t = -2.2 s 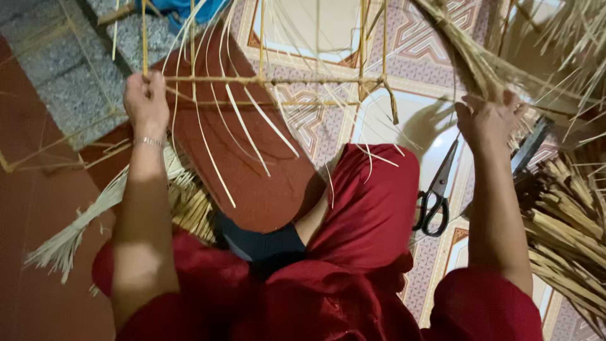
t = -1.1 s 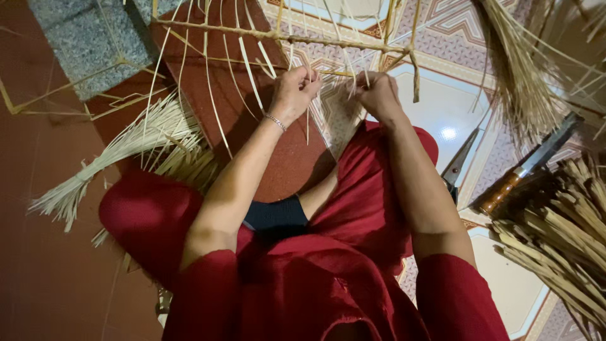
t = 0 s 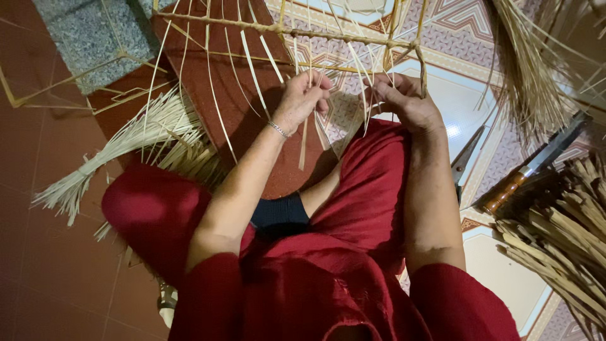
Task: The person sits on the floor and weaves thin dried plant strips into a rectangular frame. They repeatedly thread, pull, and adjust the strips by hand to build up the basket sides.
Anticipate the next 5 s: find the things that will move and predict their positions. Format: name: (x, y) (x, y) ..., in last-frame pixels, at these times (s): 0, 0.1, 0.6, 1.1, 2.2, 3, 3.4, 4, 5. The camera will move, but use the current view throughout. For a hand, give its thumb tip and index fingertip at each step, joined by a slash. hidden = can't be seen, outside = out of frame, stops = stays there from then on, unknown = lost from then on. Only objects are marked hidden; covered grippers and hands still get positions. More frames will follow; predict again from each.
left hand: (323, 91)/(327, 86) (332, 96)/(335, 89) (339, 83)/(336, 85) (334, 84)/(329, 86) (333, 79)/(329, 81) (365, 87)/(362, 80) (357, 76)/(353, 77) (358, 80)/(356, 78) (352, 82)/(346, 81)
right hand: (380, 87)/(373, 81) (376, 91)/(373, 86) (356, 94)/(365, 91) (356, 95)/(363, 91) (353, 90)/(360, 91) (350, 101)/(354, 92) (384, 82)/(381, 81) (356, 96)/(362, 97) (375, 84)/(377, 84)

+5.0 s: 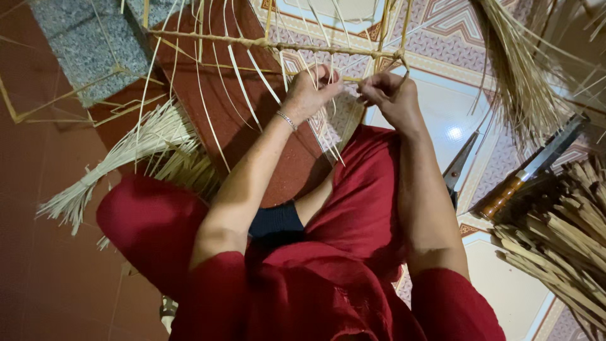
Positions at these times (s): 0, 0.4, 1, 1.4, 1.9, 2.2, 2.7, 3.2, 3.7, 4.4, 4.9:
left hand: (340, 86)/(335, 85) (338, 86)/(337, 80) (344, 60)/(349, 62) (343, 89)/(340, 88) (335, 112)/(331, 104) (331, 141)/(318, 102) (172, 117)/(173, 111) (203, 114)/(202, 119) (192, 109)/(163, 81) (241, 105)/(242, 109) (246, 108)/(245, 110)
right hand: (363, 87)/(366, 87) (359, 90)/(362, 93) (356, 99)/(362, 100) (357, 99)/(356, 97) (360, 110)/(370, 89) (358, 119)/(373, 97) (314, 135)/(312, 131) (293, 157)/(289, 151) (288, 149)/(281, 133) (280, 147)/(279, 140) (272, 143)/(278, 142)

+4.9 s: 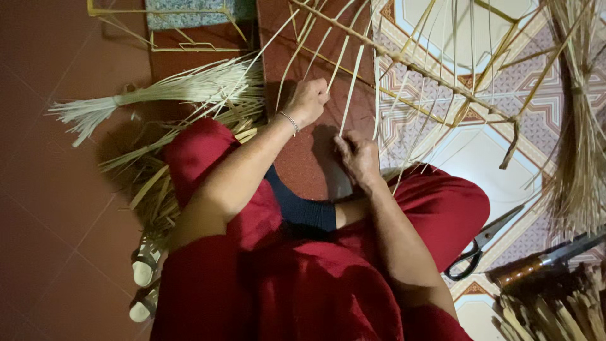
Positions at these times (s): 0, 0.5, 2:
left hand: (324, 95)/(322, 97) (343, 72)/(343, 77) (319, 73)/(321, 67)
right hand: (338, 139)/(342, 140) (333, 139)/(339, 141) (387, 52)/(389, 47)

